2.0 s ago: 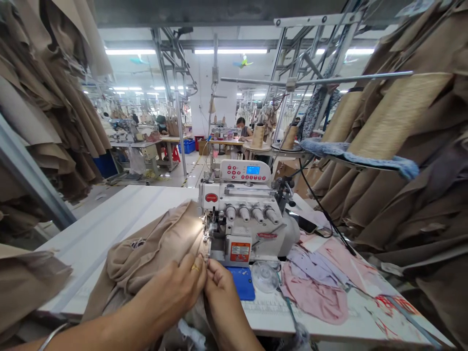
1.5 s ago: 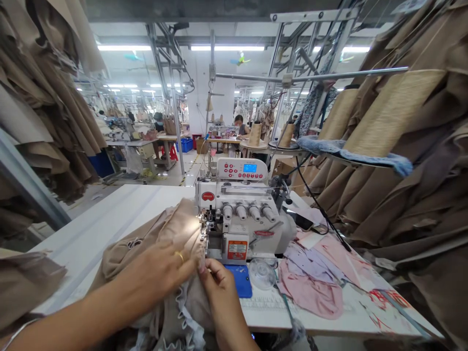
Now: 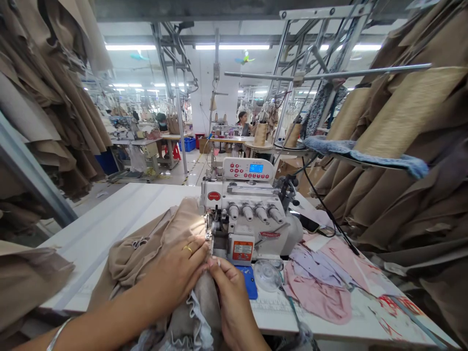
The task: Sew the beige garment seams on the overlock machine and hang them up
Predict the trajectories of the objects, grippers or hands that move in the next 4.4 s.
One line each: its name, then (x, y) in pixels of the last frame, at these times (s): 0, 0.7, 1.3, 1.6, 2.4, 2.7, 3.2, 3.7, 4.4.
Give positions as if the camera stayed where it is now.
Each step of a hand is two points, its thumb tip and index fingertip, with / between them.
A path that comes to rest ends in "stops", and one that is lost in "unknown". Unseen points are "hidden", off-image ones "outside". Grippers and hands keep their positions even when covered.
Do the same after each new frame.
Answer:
beige garment with white trim: (155, 253) (159, 254) (161, 269) (165, 259) (162, 253) (158, 254) (161, 257) (160, 259) (156, 260)
left hand: (203, 264)/(211, 248) (190, 283)/(203, 270) (191, 248)/(196, 251) (167, 265)/(186, 263) (175, 272)/(193, 265) (194, 259)/(203, 256) (184, 285)/(202, 271) (199, 303)/(207, 291) (201, 253)/(205, 250)
right hand: (208, 262)/(202, 266) (205, 282)/(216, 249) (200, 270)/(192, 267) (201, 270)/(196, 266) (200, 271)/(194, 270) (200, 272)/(197, 267) (201, 273)/(200, 287) (204, 280)/(203, 289) (209, 278)/(211, 293)

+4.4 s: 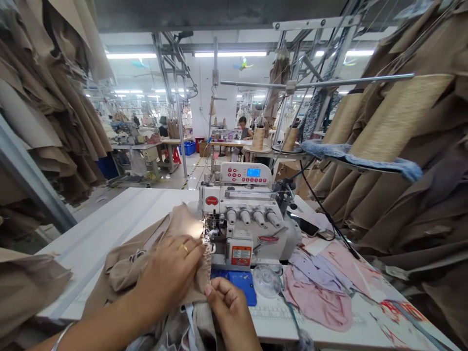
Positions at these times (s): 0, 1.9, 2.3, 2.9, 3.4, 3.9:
beige garment with white trim: (154, 265) (151, 282) (138, 268) (152, 265) (148, 276) (146, 279)
left hand: (198, 258)/(203, 255) (144, 244)/(158, 242) (184, 274)/(197, 266) (194, 290)/(206, 282) (198, 318)/(208, 304) (196, 326)/(209, 325)

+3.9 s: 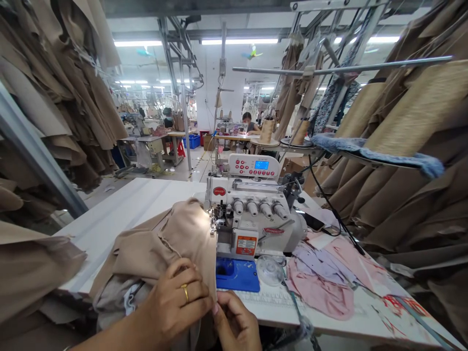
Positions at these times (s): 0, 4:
beige garment with white trim: (157, 261) (137, 321)
left hand: (206, 304)/(217, 305) (137, 302)/(161, 259)

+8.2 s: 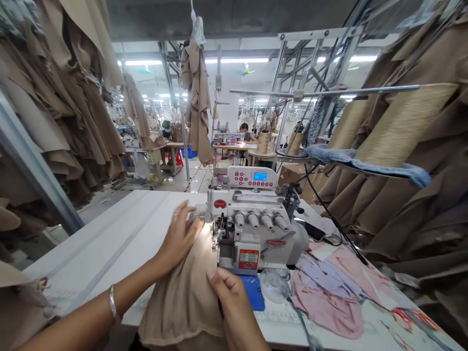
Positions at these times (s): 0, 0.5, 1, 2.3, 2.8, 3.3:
beige garment with white trim: (186, 292) (179, 304) (181, 278) (187, 293) (190, 298) (190, 301)
left hand: (199, 221)/(199, 213) (163, 265)/(167, 261) (183, 215)/(181, 222) (219, 247)/(218, 253) (220, 259)/(221, 263) (218, 247)/(222, 245)

